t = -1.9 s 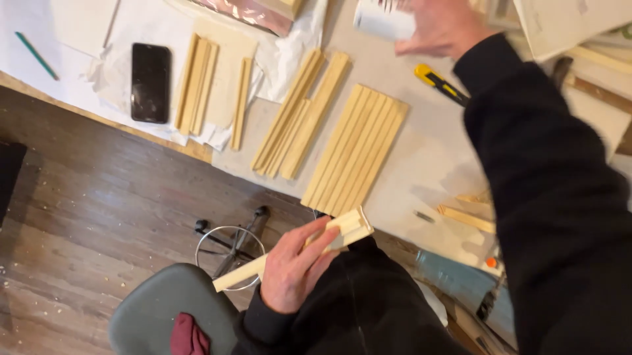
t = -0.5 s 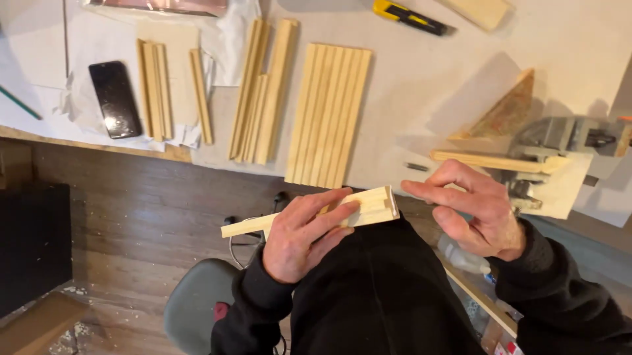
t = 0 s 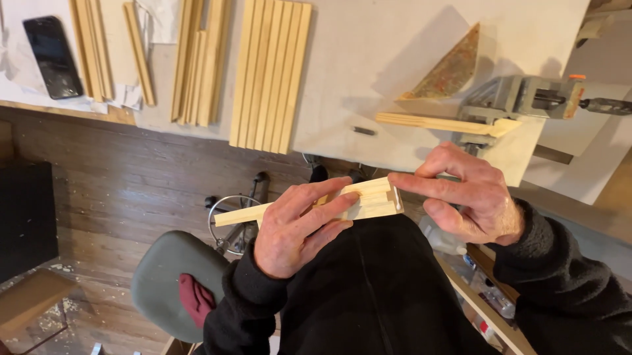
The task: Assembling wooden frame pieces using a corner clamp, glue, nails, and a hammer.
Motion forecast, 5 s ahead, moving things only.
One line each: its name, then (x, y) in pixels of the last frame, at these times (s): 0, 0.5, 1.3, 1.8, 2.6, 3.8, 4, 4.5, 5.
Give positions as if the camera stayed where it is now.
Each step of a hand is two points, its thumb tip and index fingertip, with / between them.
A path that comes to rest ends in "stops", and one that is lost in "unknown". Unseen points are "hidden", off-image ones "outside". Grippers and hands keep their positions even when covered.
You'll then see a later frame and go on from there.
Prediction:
long mitered wooden strip: (252, 213) (297, 241) (298, 248) (298, 255) (297, 257) (303, 255) (303, 256) (305, 259) (307, 254)
short mitered wooden strip: (363, 211) (414, 242) (418, 249) (414, 237) (414, 238) (420, 241) stops
left hand: (346, 227)/(352, 197) (390, 254)/(402, 225) (396, 263)/(407, 232) (397, 250)/(407, 222) (395, 253)/(403, 221) (399, 256)/(409, 225) stops
right hand: (425, 203)/(402, 179) (487, 241)/(464, 214) (494, 236)/(469, 213) (479, 254)/(460, 219) (498, 274)/(472, 210) (512, 277)/(475, 220) (517, 280)/(473, 219) (513, 279)/(473, 217) (532, 274)/(467, 212)

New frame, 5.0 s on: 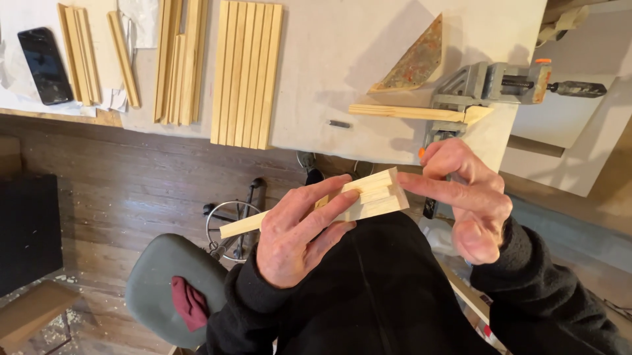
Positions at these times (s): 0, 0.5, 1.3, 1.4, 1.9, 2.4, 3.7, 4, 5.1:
long mitered wooden strip: (253, 223) (251, 223) (253, 220) (252, 223) (257, 220) (259, 228) (198, 267) (222, 237) (447, 126)
short mitered wooden strip: (367, 210) (369, 210) (371, 210) (369, 212) (372, 210) (370, 213) (282, 227) (303, 212) (421, 157)
left hand: (347, 226)/(350, 192) (350, 227)/(353, 192) (352, 227)/(355, 192) (352, 226)/(355, 191) (354, 229)/(355, 194) (354, 234)/(356, 197) (276, 244)/(271, 219) (301, 223)/(305, 200) (524, 171)/(549, 157)
right hand: (462, 228)/(408, 177) (453, 229)/(407, 182) (456, 238)/(409, 186) (448, 237)/(406, 188) (487, 233)/(433, 182) (502, 259)/(457, 201) (361, 181)/(353, 169) (379, 228)/(375, 203) (611, 120)/(596, 146)

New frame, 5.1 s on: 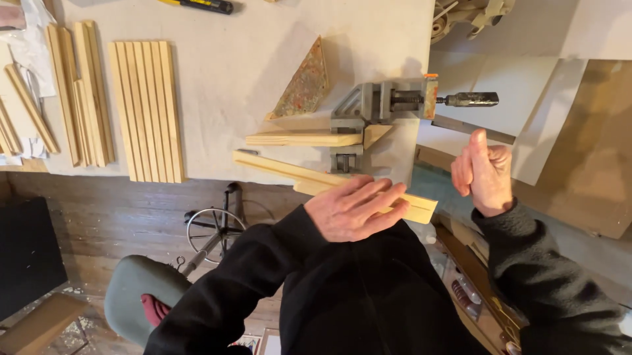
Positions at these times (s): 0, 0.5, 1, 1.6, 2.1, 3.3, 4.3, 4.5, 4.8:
long mitered wooden strip: (301, 175) (341, 170) (382, 85) (380, 57) (381, 56) (374, 55) (373, 46) (375, 45) (369, 61)
short mitered wooden strip: (316, 189) (352, 187) (346, 152) (333, 149) (321, 151) stops
paint-stained triangular plate: (303, 87) (303, 87) (303, 87) (303, 87) (312, 86) (359, 101) (358, 98) (360, 100) (345, 109)
left hand: (384, 213)/(402, 199) (396, 226)/(416, 216) (358, 168)/(374, 150) (330, 142)/(324, 137) (297, 96)/(299, 75) (341, 106)/(348, 81) (342, 103)/(347, 80) (342, 106)/(348, 83) (329, 128)/(323, 94)
right hand: (473, 149)/(461, 177) (385, 169)/(381, 178) (387, 107)/(381, 99) (374, 63)/(383, 47) (376, 58)/(391, 27) (383, 51)/(385, 27) (383, 53)/(385, 26) (384, 53)/(388, 27) (355, 97)/(347, 72)

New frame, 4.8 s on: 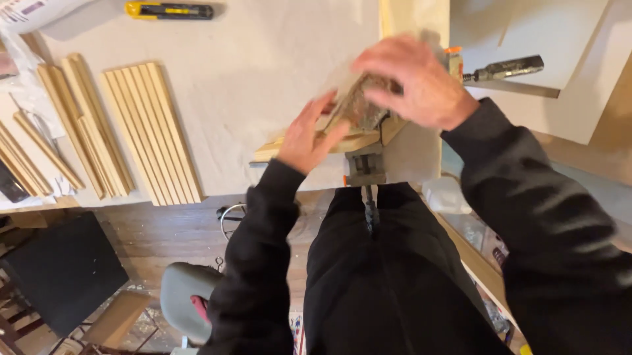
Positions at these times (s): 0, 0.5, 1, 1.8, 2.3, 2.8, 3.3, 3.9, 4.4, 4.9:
long mitered wooden strip: (386, 25) (386, 25) (386, 25) (386, 25) (386, 25) (386, 25) (386, 25) (386, 25) (384, 25) (378, 11)
short mitered wooden strip: (341, 145) (322, 146) (324, 144) (335, 141) (355, 144) (356, 141) (355, 139) (359, 142) (309, 147) (311, 138)
paint-stained triangular plate: (359, 106) (350, 118) (348, 114) (348, 110) (362, 99) (361, 96) (362, 93) (362, 94) (371, 80) (364, 80)
left hand: (344, 129)/(332, 93) (294, 158)/(306, 131) (299, 157)/(299, 142) (338, 157)/(353, 142) (339, 158)/(351, 148) (342, 158)/(350, 147) (342, 155)/(351, 145) (342, 156)/(351, 146) (375, 153)/(387, 116) (377, 146)/(386, 114)
right hand: (369, 93)/(356, 67) (369, 134)/(336, 108) (362, 129)/(339, 102) (361, 126)/(339, 101) (356, 229)/(372, 213) (370, 221)/(366, 213) (374, 218)/(356, 215) (376, 218)/(354, 220) (389, 11)/outside outside

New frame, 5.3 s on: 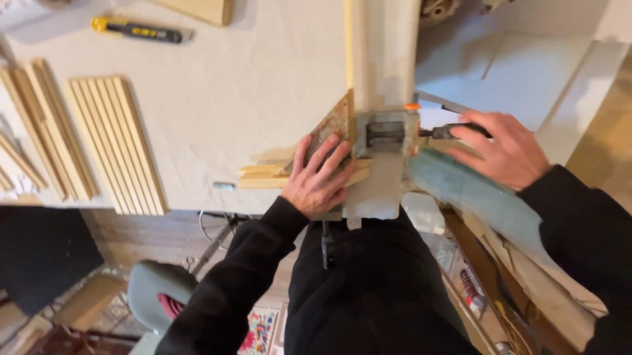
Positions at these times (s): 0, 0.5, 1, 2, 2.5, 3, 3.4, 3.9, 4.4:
short mitered wooden strip: (278, 181) (278, 181) (278, 181) (278, 181) (278, 181) (278, 181) (278, 181) (314, 182) (302, 190)
paint-stained triangular plate: (336, 124) (337, 128) (334, 126) (332, 125) (339, 120) (349, 109) (351, 114) (334, 151) (334, 151)
black clamp screw handle: (328, 250) (328, 250) (328, 250) (328, 250) (328, 250) (336, 239) (338, 248) (339, 258) (341, 270)
black clamp screw handle: (464, 131) (460, 142) (457, 137) (453, 141) (460, 142) (460, 142) hidden hidden hidden
left hand: (340, 193)/(351, 165) (341, 191)/(353, 166) (342, 189)/(353, 165) (341, 192)/(352, 170) (340, 185)/(354, 159) (347, 178)/(357, 148) (349, 183)/(364, 152) (268, 176)/(283, 164) (271, 182)/(283, 168)
right hand: (448, 151)/(453, 122) (468, 148)/(463, 127) (470, 139)/(462, 124) (446, 143)/(458, 131) (437, 141)/(469, 117) (338, 239)/(329, 237) (311, 212)/(369, 205) (315, 203)/(364, 185) (319, 215)/(356, 197)

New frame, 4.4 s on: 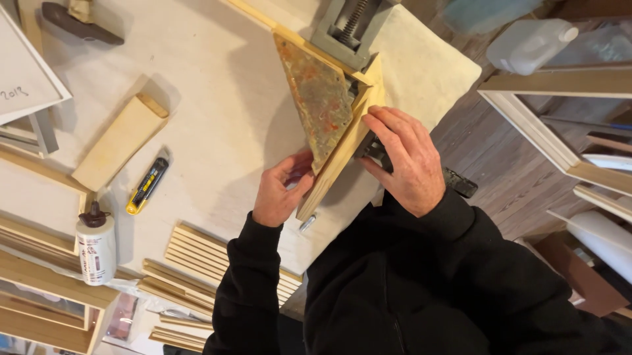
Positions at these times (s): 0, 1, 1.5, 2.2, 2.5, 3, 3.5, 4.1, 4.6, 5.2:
paint-stained triangular plate: (318, 97) (318, 97) (318, 97) (299, 94) (300, 90) (302, 88) (303, 89) (297, 95) (300, 98) (294, 99)
left hand: (312, 173)/(312, 152) (305, 179)/(305, 154) (307, 183)/(307, 159) (343, 159)/(361, 101) (347, 158)/(360, 100) (351, 155)/(362, 99) (350, 156)/(362, 110) (349, 158)/(354, 113) stops
right hand: (366, 161)/(370, 112) (364, 166)/(366, 115) (370, 168)/(374, 99) (367, 174)/(372, 109) (368, 173)/(374, 107) (369, 172)/(376, 105) (369, 171)/(375, 105) (369, 172)/(373, 103) (377, 96)/(384, 86) (393, 100)/(394, 82)

